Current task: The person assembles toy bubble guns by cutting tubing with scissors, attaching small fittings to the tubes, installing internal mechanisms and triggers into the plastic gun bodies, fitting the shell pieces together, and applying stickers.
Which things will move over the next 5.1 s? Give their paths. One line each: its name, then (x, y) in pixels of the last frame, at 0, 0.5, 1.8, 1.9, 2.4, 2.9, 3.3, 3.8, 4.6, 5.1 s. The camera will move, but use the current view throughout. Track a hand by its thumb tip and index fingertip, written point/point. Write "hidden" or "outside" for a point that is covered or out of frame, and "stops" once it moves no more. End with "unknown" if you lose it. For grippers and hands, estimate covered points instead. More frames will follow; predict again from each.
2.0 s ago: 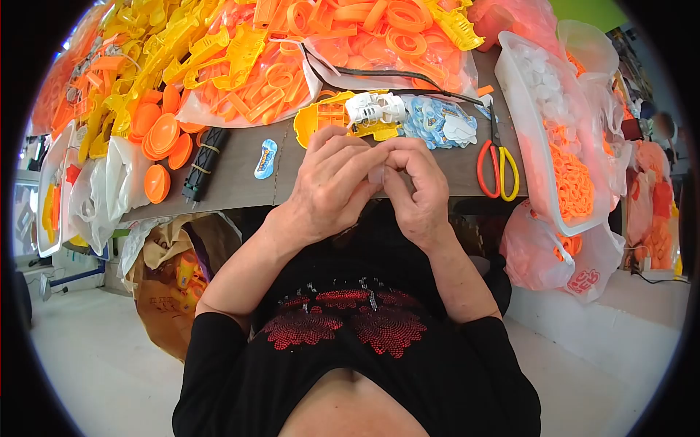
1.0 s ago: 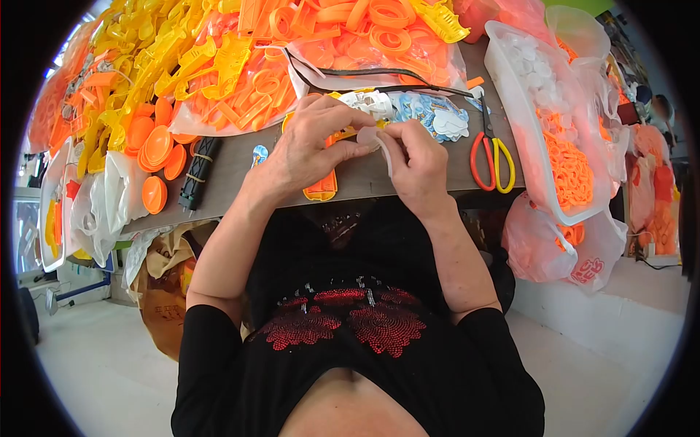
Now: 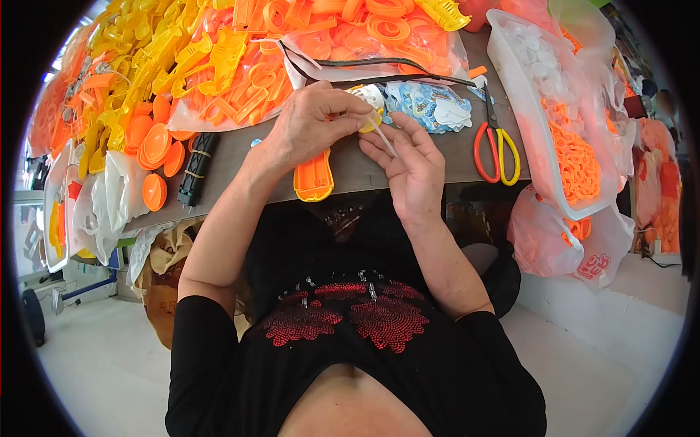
orange ring trigger: hidden hidden (355, 173) (338, 180) (343, 147) (341, 144) (339, 141) stops
black tool wrapped in rubber bands: (198, 167) (198, 167) (198, 167) (198, 167) (198, 167) (198, 167) (198, 167) (200, 161) (271, 68) (283, 70)
left hand: (358, 123)/(365, 109) (359, 136)/(376, 122) (340, 165)/(348, 162) (329, 160)/(333, 169) (309, 152)/(303, 127) (313, 160)/(327, 134) (316, 158)/(327, 135) (201, 178)/(184, 161) (293, 80)/(282, 59) (304, 93)/(291, 57)
right hand: (401, 133)/(390, 114) (393, 132)/(388, 111) (378, 166)/(360, 172) (350, 178)/(345, 174) (351, 164)/(345, 151) (346, 155)/(351, 147) (346, 155)/(353, 148) (326, 201)/(320, 155) (327, 195)/(314, 165) (327, 194)/(320, 162)

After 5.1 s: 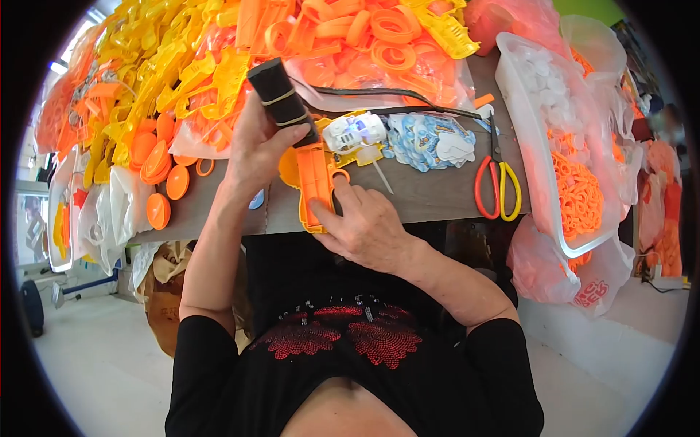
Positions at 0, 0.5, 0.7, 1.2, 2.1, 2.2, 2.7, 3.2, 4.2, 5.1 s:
black tool wrapped in rubber bands: (283, 104) (187, 176) (188, 199) (185, 189) stops
yellow gun shell cover half: (445, 29) (445, 29) (445, 29) (436, 17) (325, 148) (297, 113) (286, 114) (307, 125) (300, 120) (338, 136)
left hand: (303, 130)/(291, 90) (194, 184)/(190, 161) (188, 205)/(183, 186) (188, 207)/(176, 191) (293, 189)/(278, 131) (272, 140)/(261, 105) (274, 150)/(265, 116) (284, 161)/(282, 128) (268, 155)/(265, 119) (323, 166)/(311, 119)
right hand: (325, 229)/(318, 200) (317, 228)/(315, 193) (317, 231)/(311, 195) (434, 46)/(445, 38) (390, 115)/(370, 127) (396, 126)/(391, 122) (360, 122)/(369, 110) (349, 130)/(353, 122) (356, 132)/(356, 114) (409, 185)/(406, 176)

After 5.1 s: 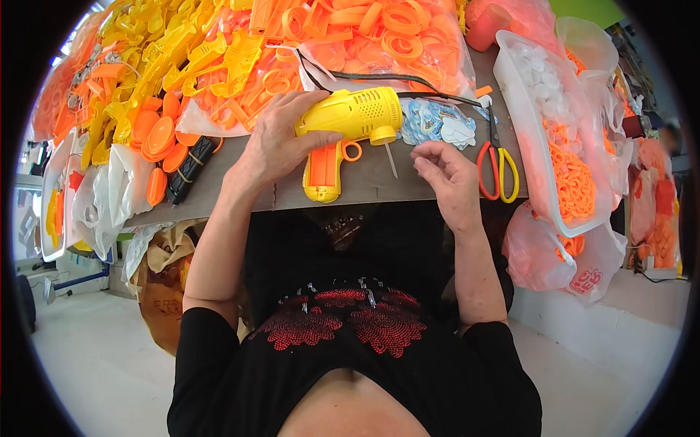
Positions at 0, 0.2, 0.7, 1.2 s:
clear tube with white round fitting: (389, 156) (389, 156) (389, 156) (381, 179)
orange ring trigger: (351, 151) (351, 151) (351, 151) (356, 172)
yellow gun shell cover half: (348, 117) (349, 116) (352, 119) (349, 136)
yellow gun body with orange insert and white mechanism: (325, 162) (325, 162) (328, 164) (332, 183)
left hand: (338, 139)/(326, 95) (338, 137)/(325, 93) (338, 143)/(327, 98) (340, 161)/(320, 112)
right hand: (418, 161)/(415, 153) (414, 160)/(411, 152) (403, 145)/(406, 127) (385, 147)/(398, 122)

